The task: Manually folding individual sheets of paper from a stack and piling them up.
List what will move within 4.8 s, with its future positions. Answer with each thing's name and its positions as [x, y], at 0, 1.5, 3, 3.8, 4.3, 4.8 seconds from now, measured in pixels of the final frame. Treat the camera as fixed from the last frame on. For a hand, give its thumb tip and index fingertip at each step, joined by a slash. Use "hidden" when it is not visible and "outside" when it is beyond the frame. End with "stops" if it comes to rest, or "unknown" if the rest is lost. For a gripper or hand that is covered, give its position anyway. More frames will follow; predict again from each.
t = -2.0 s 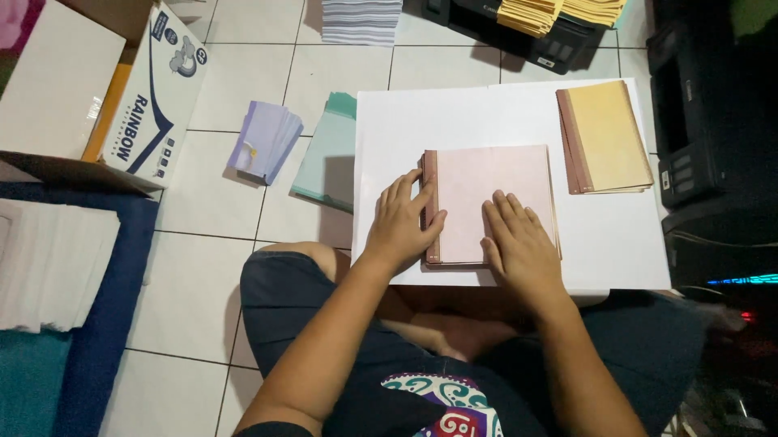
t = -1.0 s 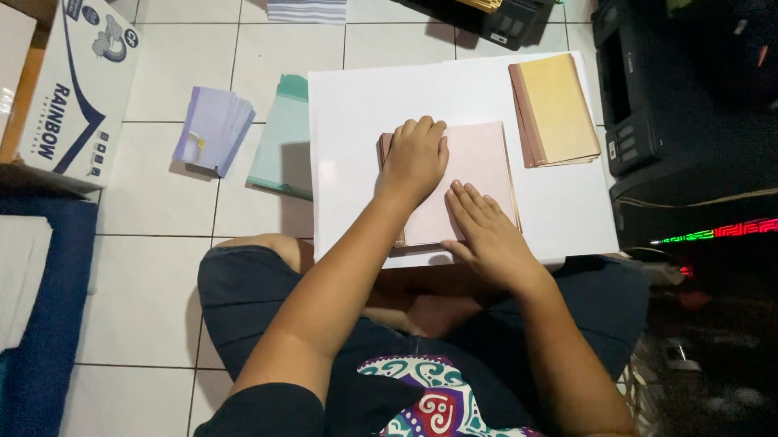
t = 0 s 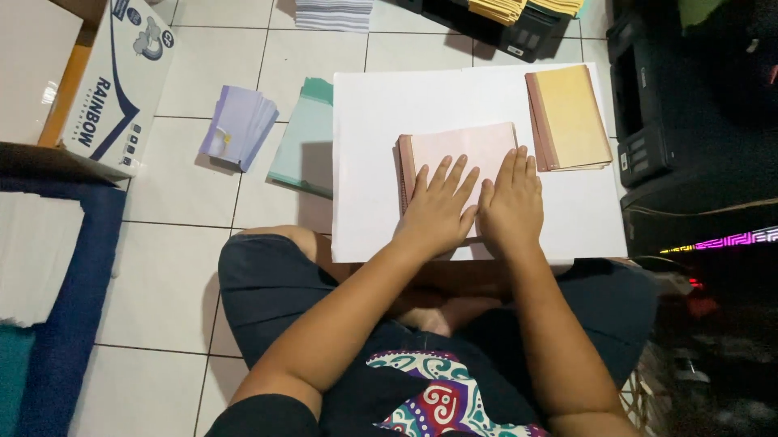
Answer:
yellow and pink folded paper sheet: [569, 117] [568, 113] [467, 181] stops
left hand: [474, 209]/[476, 171] [477, 191]/[470, 158] [397, 195]/[395, 155] [424, 208]/[413, 164] [427, 210]/[415, 166] [452, 164]/[469, 134]
right hand: [487, 182]/[511, 155] [548, 155]/[611, 126] [504, 220]/[528, 193] [504, 213]/[515, 192] [466, 218]/[455, 183] [460, 217]/[461, 182]

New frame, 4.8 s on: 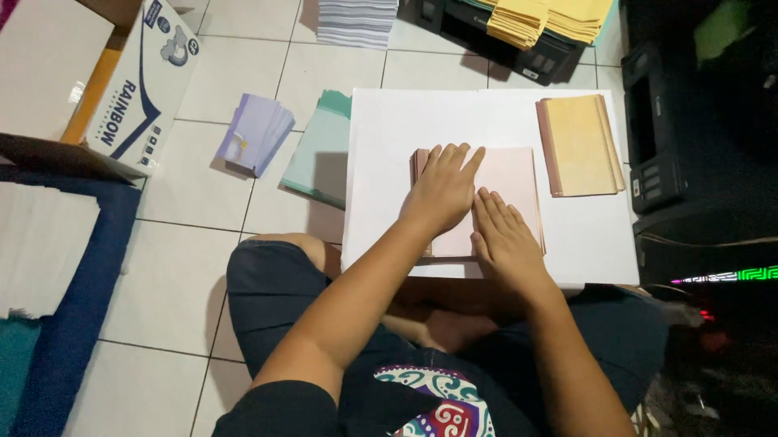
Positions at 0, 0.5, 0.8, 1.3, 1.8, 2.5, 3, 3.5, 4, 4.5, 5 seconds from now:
yellow and pink folded paper sheet: [580, 146] [580, 146] [580, 146] [580, 146] [575, 142] [678, 121] [517, 188] [480, 200] stops
left hand: [466, 180]/[485, 152] [465, 177]/[480, 151] [476, 178]/[480, 153] [484, 182]/[490, 160] [480, 182]/[488, 158] [464, 187]/[465, 188] [409, 194]/[410, 173] [439, 212]/[429, 175] [436, 214]/[427, 175] [436, 217]/[428, 178] [461, 173]/[472, 149]
right hand: [471, 234]/[474, 199] [474, 222]/[480, 190] [479, 206]/[488, 176] [488, 215]/[497, 184] [551, 182]/[613, 157] [675, 192]/[644, 199] [568, 225]/[575, 205] [517, 230]/[534, 200] [520, 230]/[535, 204] [466, 230]/[473, 198] [467, 228]/[476, 194]

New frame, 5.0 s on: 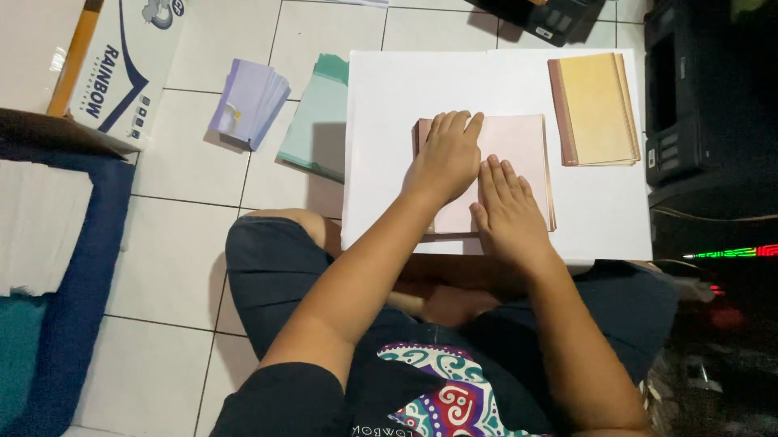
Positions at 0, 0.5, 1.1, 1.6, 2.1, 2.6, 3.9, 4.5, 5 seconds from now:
yellow and pink folded paper sheet: [592, 109] [592, 109] [593, 106] [596, 102] [658, 123] [497, 170] [485, 173] stops
left hand: [467, 144]/[480, 118] [484, 145]/[488, 118] [492, 144]/[494, 122] [486, 143]/[492, 125] [463, 148]/[471, 113] [444, 186]/[430, 143] [443, 199]/[430, 151] [444, 198]/[431, 150] [469, 142]/[482, 120]
right hand: [473, 204]/[483, 167] [481, 217]/[493, 181] [565, 147]/[625, 118] [593, 149]/[611, 129] [624, 197]/[616, 197] [524, 213]/[532, 209] [524, 218]/[526, 216] [493, 198]/[494, 169] [485, 194]/[493, 160]

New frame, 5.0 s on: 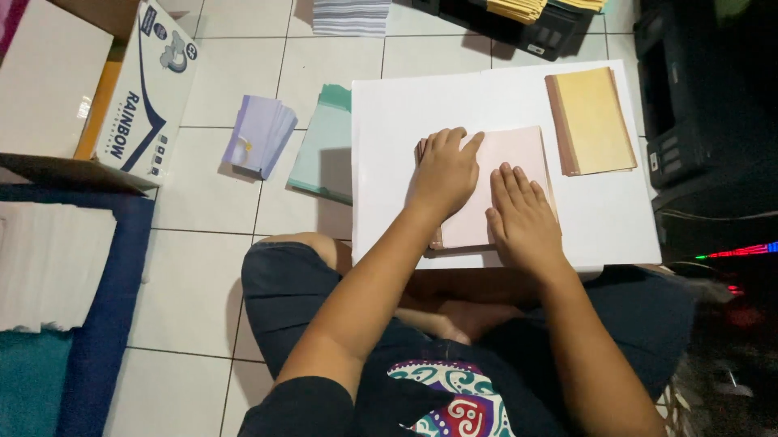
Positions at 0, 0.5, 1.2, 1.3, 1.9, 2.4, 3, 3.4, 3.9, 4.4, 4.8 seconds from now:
yellow and pink folded paper sheet: [591, 121] [591, 121] [591, 121] [584, 115] [596, 118] [637, 143] [495, 179] [478, 188] stops
left hand: [469, 160]/[479, 138] [471, 159]/[481, 140] [490, 167]/[491, 145] [489, 165]/[492, 145] [476, 161]/[483, 148] [410, 190]/[413, 169] [419, 203]/[423, 170] [440, 218]/[428, 172] [446, 220]/[426, 170] [444, 218]/[429, 171] [442, 216]/[432, 174]
right hand: [488, 208]/[494, 175] [486, 178]/[492, 148] [566, 167]/[592, 148] [563, 166]/[623, 141] [612, 156]/[617, 144] [634, 216]/[625, 223] [538, 226]/[566, 187] [537, 230]/[559, 188] [540, 228]/[572, 192] [533, 226]/[555, 195] [546, 192]/[566, 167]

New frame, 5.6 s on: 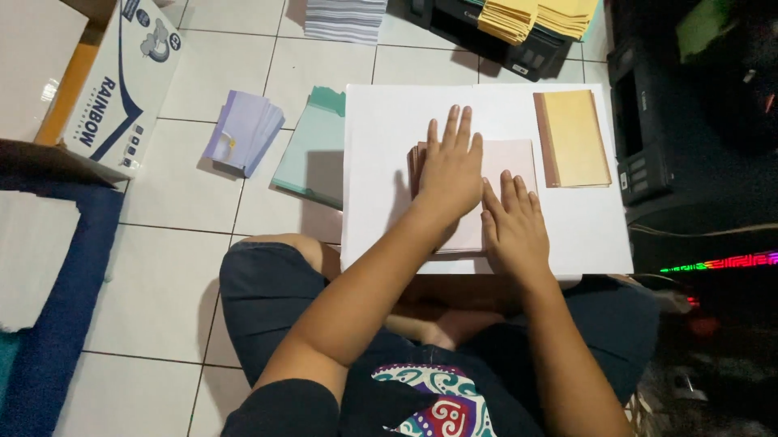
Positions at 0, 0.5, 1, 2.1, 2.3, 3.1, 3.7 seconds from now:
yellow and pink folded paper sheet: [573, 138] [573, 138] [573, 138] [573, 134] [573, 132] [619, 141] [503, 181]
left hand: [477, 174]/[477, 137] [469, 161]/[487, 147] [470, 160]/[486, 145] [488, 196]/[486, 163] [488, 195]/[485, 162] [477, 195]/[479, 167] [425, 176]/[435, 149]
right hand: [484, 213]/[483, 183] [483, 186]/[483, 158] [489, 189]/[502, 161] [558, 176]/[598, 157] [567, 173]/[621, 145] [664, 176]/[643, 201] [522, 229]/[531, 233]

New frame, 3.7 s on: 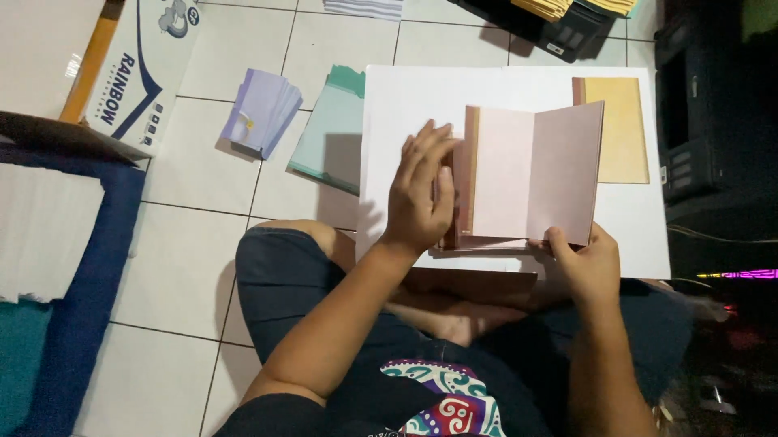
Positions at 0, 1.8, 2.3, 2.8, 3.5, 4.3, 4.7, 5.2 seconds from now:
yellow and pink folded paper sheet: [531, 175] [514, 187] [517, 186] [520, 186] [512, 191] stops
left hand: [447, 170]/[459, 141] [513, 195]/[507, 150] [515, 193]/[509, 149] [514, 195]/[510, 151] [513, 167]/[520, 139] [527, 179]/[516, 135] stops
right hand: [548, 228]/[558, 232] [559, 226]/[583, 202] unknown

